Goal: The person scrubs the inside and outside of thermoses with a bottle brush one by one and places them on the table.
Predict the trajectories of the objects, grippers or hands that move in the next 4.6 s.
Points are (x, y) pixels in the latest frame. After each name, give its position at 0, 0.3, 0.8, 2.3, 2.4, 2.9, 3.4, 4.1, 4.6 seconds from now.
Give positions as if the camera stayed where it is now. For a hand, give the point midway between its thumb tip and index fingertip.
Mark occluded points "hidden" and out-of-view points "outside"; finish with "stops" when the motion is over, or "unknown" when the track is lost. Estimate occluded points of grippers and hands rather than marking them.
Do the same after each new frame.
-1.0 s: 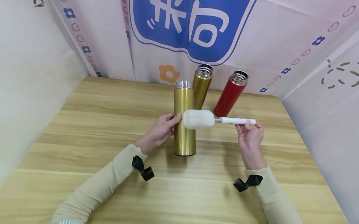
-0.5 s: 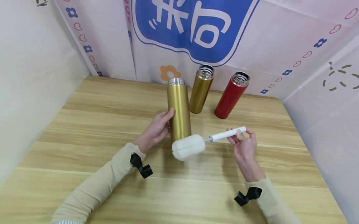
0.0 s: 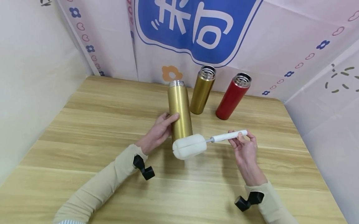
white sponge bottle brush: (211, 140) (213, 134) (219, 114) (214, 124) (212, 127) (212, 134) (213, 134) (220, 112) (226, 98)
gold thermos: (181, 116) (183, 117) (188, 123) (182, 115) (181, 116) (180, 115) (181, 116) (186, 123) (188, 124)
left hand: (175, 112) (177, 114) (181, 118) (176, 113) (174, 112) (174, 111) (176, 114) (179, 118) (182, 118)
right hand: (237, 131) (239, 129) (244, 117) (241, 122) (239, 123) (239, 127) (240, 128) (245, 115) (251, 107)

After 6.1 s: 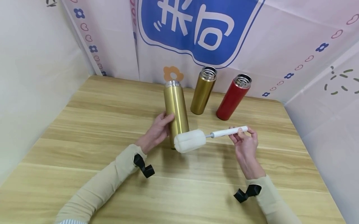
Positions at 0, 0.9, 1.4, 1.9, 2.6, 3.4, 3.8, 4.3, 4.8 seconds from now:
white sponge bottle brush: (211, 135) (215, 123) (219, 109) (222, 99) (215, 114) (209, 133) (208, 138) (211, 128) (215, 112)
gold thermos: (177, 115) (184, 120) (186, 124) (189, 125) (184, 122) (176, 115) (175, 114) (180, 117) (183, 122)
left hand: (172, 111) (178, 118) (179, 119) (183, 119) (179, 118) (169, 112) (171, 112) (173, 114) (178, 119)
right hand: (238, 128) (240, 121) (244, 113) (249, 108) (240, 116) (235, 128) (234, 130) (235, 126) (239, 114)

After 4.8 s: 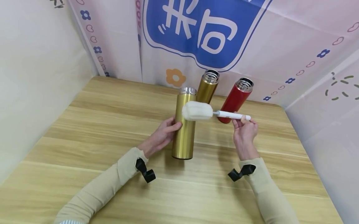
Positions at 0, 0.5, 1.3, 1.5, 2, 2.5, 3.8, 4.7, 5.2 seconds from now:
white sponge bottle brush: (217, 114) (221, 104) (215, 116) (213, 124) (212, 136) (212, 136) (224, 110) (216, 114) (211, 135)
gold thermos: (185, 124) (187, 125) (184, 122) (182, 119) (180, 117) (179, 116) (186, 124) (183, 122) (182, 119)
left hand: (181, 120) (182, 122) (178, 116) (175, 114) (173, 113) (176, 115) (183, 121) (179, 117) (177, 116)
right hand: (240, 117) (245, 112) (240, 120) (238, 124) (237, 130) (237, 131) (245, 116) (240, 118) (236, 129)

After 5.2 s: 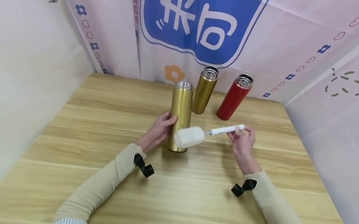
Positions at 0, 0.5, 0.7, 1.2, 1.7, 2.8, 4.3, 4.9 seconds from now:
white sponge bottle brush: (210, 133) (211, 138) (211, 138) (214, 129) (220, 111) (228, 117) (236, 139) (239, 141)
gold thermos: (181, 116) (180, 115) (181, 115) (184, 119) (186, 123) (172, 90) (168, 85) (168, 85)
left hand: (175, 114) (175, 113) (177, 114) (179, 117) (180, 117) (167, 89) (175, 86) (197, 91)
right hand: (235, 126) (235, 131) (235, 131) (235, 127) (239, 116) (254, 120) (260, 137) (264, 140)

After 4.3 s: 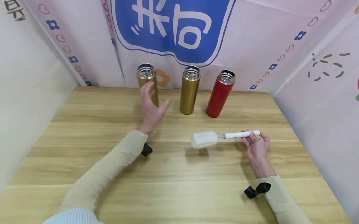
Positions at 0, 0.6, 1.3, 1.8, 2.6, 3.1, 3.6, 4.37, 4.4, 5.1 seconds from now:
white sponge bottle brush: (225, 136) (229, 138) (231, 139) (228, 136) (236, 119) (224, 124) (227, 124) (232, 122) (232, 122) (228, 125)
gold thermos: (189, 91) (189, 91) (190, 96) (175, 119) (171, 131) (175, 133) (190, 132) (178, 134) stops
left hand: (157, 90) (181, 92) (185, 95) (166, 124) (170, 132) (174, 134) (190, 133) (178, 135) stops
right hand: (249, 131) (253, 134) (256, 135) (252, 132) (269, 113) (258, 115) (236, 119) (266, 116) (266, 115) (260, 117)

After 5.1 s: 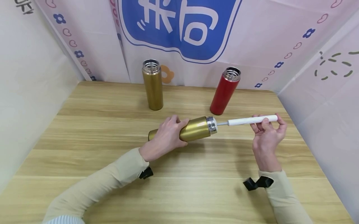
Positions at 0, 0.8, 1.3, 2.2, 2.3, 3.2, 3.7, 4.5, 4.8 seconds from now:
white sponge bottle brush: (232, 123) (230, 121) (233, 118) (234, 120) (233, 120) (224, 122) (235, 121) (229, 122) (227, 122)
gold thermos: (183, 131) (193, 131) (182, 129) (183, 131) (183, 132) (189, 131) (182, 132) (183, 131) (192, 133)
left hand: (184, 133) (193, 132) (183, 131) (182, 132) (183, 133) (189, 133) (182, 133) (185, 132) (192, 134)
right hand: (265, 116) (240, 115) (268, 110) (267, 112) (265, 112) (245, 112) (270, 111) (261, 114) (238, 115)

